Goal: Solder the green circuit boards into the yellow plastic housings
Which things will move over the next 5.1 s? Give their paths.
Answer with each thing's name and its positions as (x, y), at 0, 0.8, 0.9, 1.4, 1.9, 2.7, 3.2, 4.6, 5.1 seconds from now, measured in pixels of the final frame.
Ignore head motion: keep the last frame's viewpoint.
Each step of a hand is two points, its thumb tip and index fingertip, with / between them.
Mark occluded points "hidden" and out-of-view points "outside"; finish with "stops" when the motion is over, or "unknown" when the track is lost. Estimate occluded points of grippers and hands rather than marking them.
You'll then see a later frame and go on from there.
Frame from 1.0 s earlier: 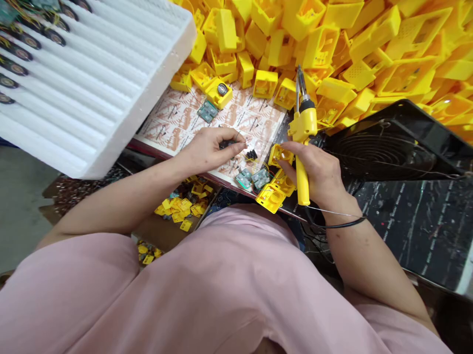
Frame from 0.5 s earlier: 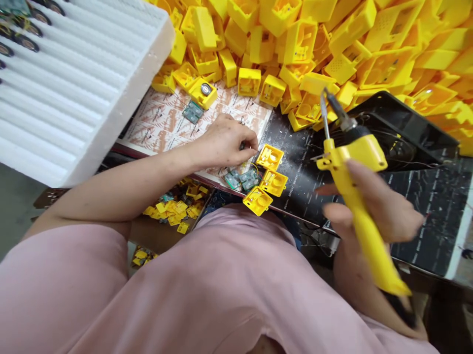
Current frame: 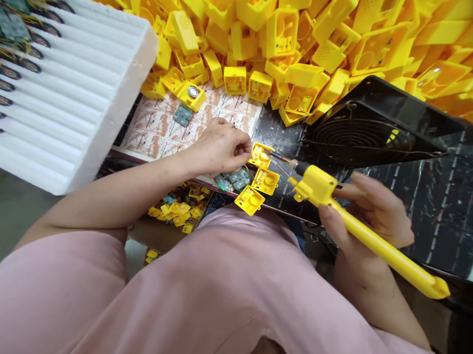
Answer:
yellow soldering gun: (344, 211) (323, 212) (327, 216) (337, 218) (338, 213) (341, 215) (338, 212) (345, 220) (320, 209)
left hand: (245, 154)/(244, 158) (249, 153)/(246, 157) (248, 153)/(245, 156) (249, 152)/(247, 154) (242, 153)/(247, 147) (241, 143)/(244, 145) (241, 139)/(244, 141) (250, 143)/(250, 147) (249, 145)/(248, 147)
right hand: (318, 203)/(355, 180) (290, 206)/(303, 209) (298, 210)/(307, 211) (303, 206)/(311, 206) (308, 199)/(322, 178) (311, 200)/(341, 178) (310, 198)/(334, 176) (303, 198)/(316, 204) (293, 193)/(307, 201)

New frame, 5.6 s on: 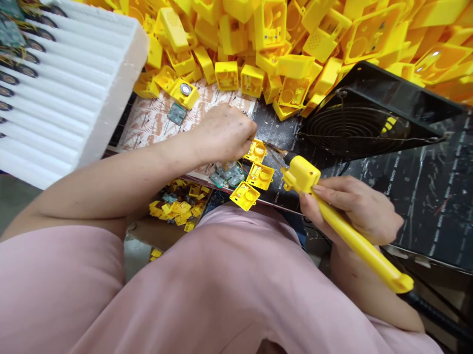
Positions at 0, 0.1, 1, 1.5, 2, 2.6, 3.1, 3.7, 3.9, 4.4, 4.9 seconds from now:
yellow soldering gun: (327, 206) (333, 207) (359, 219) (348, 218) (334, 203) (262, 137) (291, 153) (290, 165) (296, 164) (314, 190) (337, 224)
yellow plastic housing: (256, 151) (256, 151) (214, 183) hidden hidden hidden hidden hidden hidden hidden hidden
yellow plastic housing: (245, 196) (245, 196) (197, 209) hidden hidden hidden hidden hidden hidden hidden hidden
yellow plastic housing: (184, 93) (184, 93) (184, 93) (203, 102) (254, 150) (248, 144) (261, 171) (263, 171) (265, 170) (254, 168) (254, 168)
green circuit board with speaker: (177, 114) (177, 114) (177, 114) (177, 114) (177, 114) (211, 137) (203, 130) hidden hidden hidden hidden
left hand: (246, 139)/(246, 143) (246, 139)/(246, 142) (219, 196)/(224, 180) (209, 113)/(210, 106) (235, 129)/(243, 127) (214, 137)/(210, 131) (204, 119)/(213, 102) (228, 153)/(229, 159) (227, 153)/(228, 162) (241, 159)/(241, 163) (241, 157)/(242, 161)
right hand: (300, 188)/(310, 195) (300, 188)/(311, 193) (316, 191)/(360, 190) (317, 199)/(353, 189) (295, 194)/(310, 174) (253, 152)/(243, 143) (270, 170)/(263, 154) (263, 182)/(267, 165) (265, 182)/(272, 160) unknown

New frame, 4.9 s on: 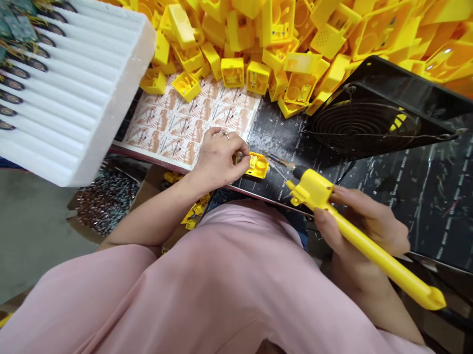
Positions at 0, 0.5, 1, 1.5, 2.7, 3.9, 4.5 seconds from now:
yellow soldering gun: (341, 221) (315, 218) (325, 221) (346, 230) (333, 226) (350, 230) (331, 228)
left hand: (244, 155)/(244, 158) (247, 153)/(246, 157) (247, 153)/(244, 156) (247, 152)/(245, 155) (241, 162)/(240, 168) stops
right hand: (309, 205)/(335, 184) (288, 206)/(300, 213) (290, 203)/(307, 211) (311, 203)/(323, 215) (303, 217)/(311, 215) (312, 221)/(321, 225) (299, 215)/(306, 224)

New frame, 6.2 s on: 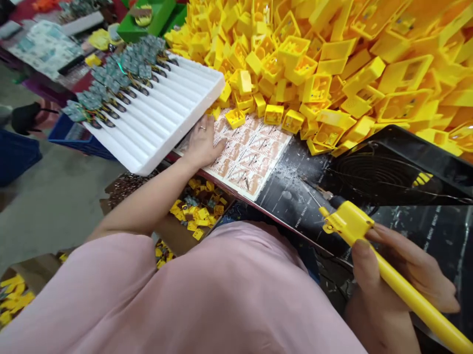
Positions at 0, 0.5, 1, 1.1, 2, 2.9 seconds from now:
yellow soldering gun: (377, 258) (376, 255) (376, 252) (376, 252) (300, 165) (316, 193)
yellow plastic housing: (236, 118) (239, 124) (250, 147) (250, 147) (283, 172) (290, 196)
yellow plastic housing: hidden hidden (252, 124) (253, 131) (263, 178) (268, 184)
yellow plastic housing: hidden hidden hidden hidden (269, 151) (247, 170)
left hand: (229, 139)/(219, 115) (231, 116)/(231, 110) (247, 116)/(246, 103) (249, 120)/(249, 109) (262, 186)/(266, 166) (239, 173)/(256, 167)

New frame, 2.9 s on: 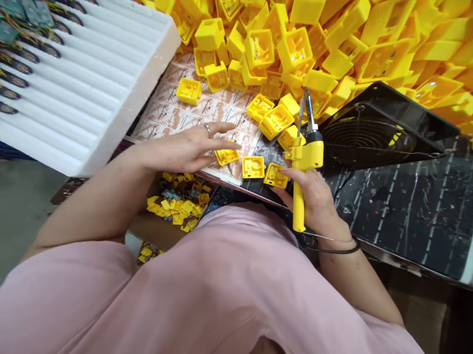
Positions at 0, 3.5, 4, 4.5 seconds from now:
yellow plastic housing: (227, 153) (242, 164) stops
bunch of green circuit boards with speakers: hidden outside (207, 92) (207, 92)
left hand: (218, 159)/(237, 148) outside (109, 34)/(115, 11) unknown
right hand: (277, 187)/(280, 172) (291, 171)/(285, 155) (291, 172)/(290, 156) (287, 168)/(281, 165)

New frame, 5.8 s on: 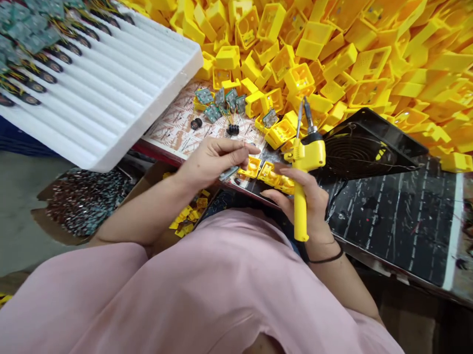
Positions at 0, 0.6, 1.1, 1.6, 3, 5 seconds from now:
yellow soldering gun: (302, 172) (327, 194) (356, 218) (345, 223) (342, 222) (347, 211)
yellow plastic housing: (287, 183) (299, 193) stops
left hand: (259, 158)/(257, 158) (245, 168)/(247, 173) (249, 169)/(246, 173) (247, 170)/(247, 173) (246, 168)/(241, 171) (260, 139)/(260, 138)
right hand: (262, 188)/(275, 171) (281, 199)/(287, 183) (358, 201)/(355, 187) (325, 207)/(341, 197) (310, 210)/(325, 203) (319, 209)/(354, 190)

